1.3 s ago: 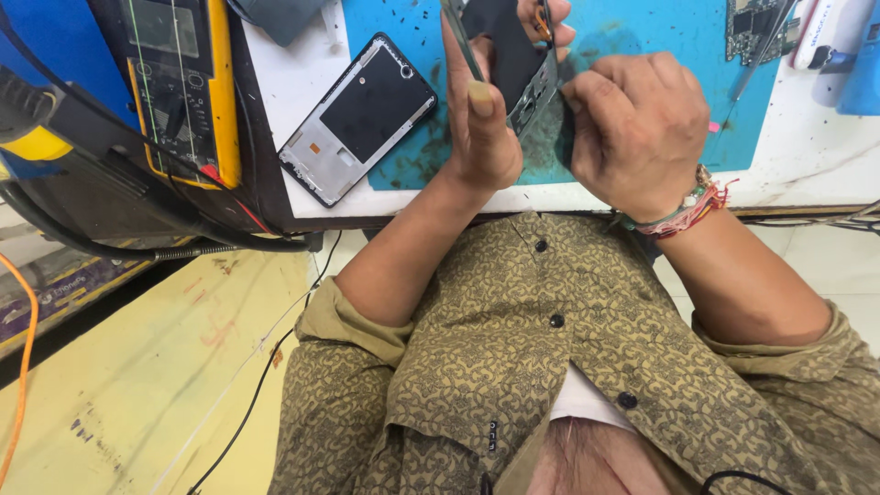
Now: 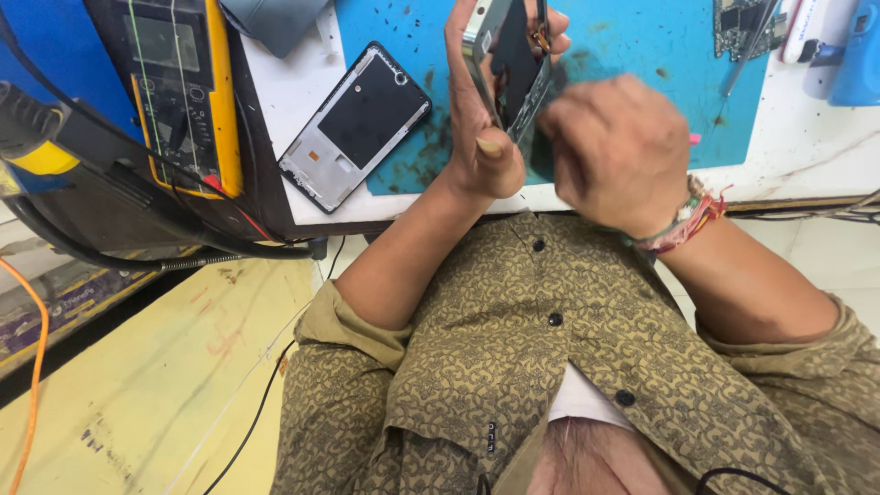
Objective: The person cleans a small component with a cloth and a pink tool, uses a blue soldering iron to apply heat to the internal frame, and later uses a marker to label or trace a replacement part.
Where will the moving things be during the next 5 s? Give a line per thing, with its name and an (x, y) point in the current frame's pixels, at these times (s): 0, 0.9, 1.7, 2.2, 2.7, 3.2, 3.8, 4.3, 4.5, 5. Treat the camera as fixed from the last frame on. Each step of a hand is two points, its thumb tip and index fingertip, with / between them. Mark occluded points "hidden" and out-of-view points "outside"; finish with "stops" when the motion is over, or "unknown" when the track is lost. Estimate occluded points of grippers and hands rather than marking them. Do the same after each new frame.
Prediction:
grey phone frame with black display panel: (509, 62) (507, 67) (511, 65) (520, 64) (501, 63) (485, 56) (488, 54) (494, 55) (506, 57) (515, 55)
thin pink tool: (693, 139) (622, 107) hidden hidden hidden hidden hidden hidden hidden hidden
left hand: (493, 157)/outside (472, 159)/outside (485, 153)/outside (491, 161)/outside (443, 133)/(507, 10) (372, 49)/(513, 9) (393, 54)/(526, 25) (427, 54)/(518, 24) (448, 56)/(520, 25) (452, 50)/(536, 25)
right hand: (565, 125)/(558, 114) (594, 110)/(594, 101) (568, 111)/(559, 82) (551, 160)/(537, 129) (555, 157)/(544, 128) (582, 97)/(579, 86) (569, 63)/(566, 48) (579, 23)/(558, 6) outside (613, 16)/outside

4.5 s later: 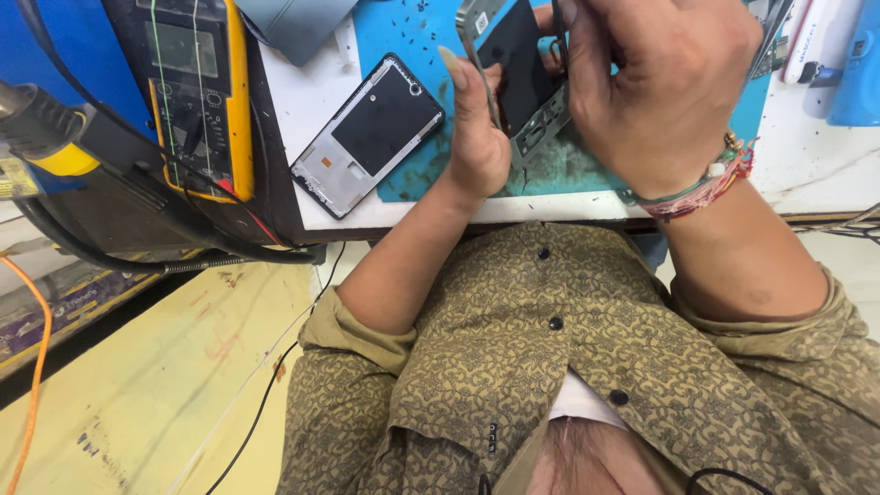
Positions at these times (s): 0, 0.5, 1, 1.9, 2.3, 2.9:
grey phone frame with black display panel: (517, 71) (526, 69) (519, 85) (518, 72) (524, 73) (499, 62)
left hand: (462, 69)/(531, 41) (466, 64)/(547, 42) (472, 58)/(560, 45) (432, 39)/(555, 29) (447, 52)/(560, 29) (415, 74)/(540, 18)
right hand: (607, 17)/(585, 16) (622, 35)/outside (551, 43)/(526, 16) (533, 181)/(514, 162) (577, 157)/(549, 136) (666, 97)/(659, 85)

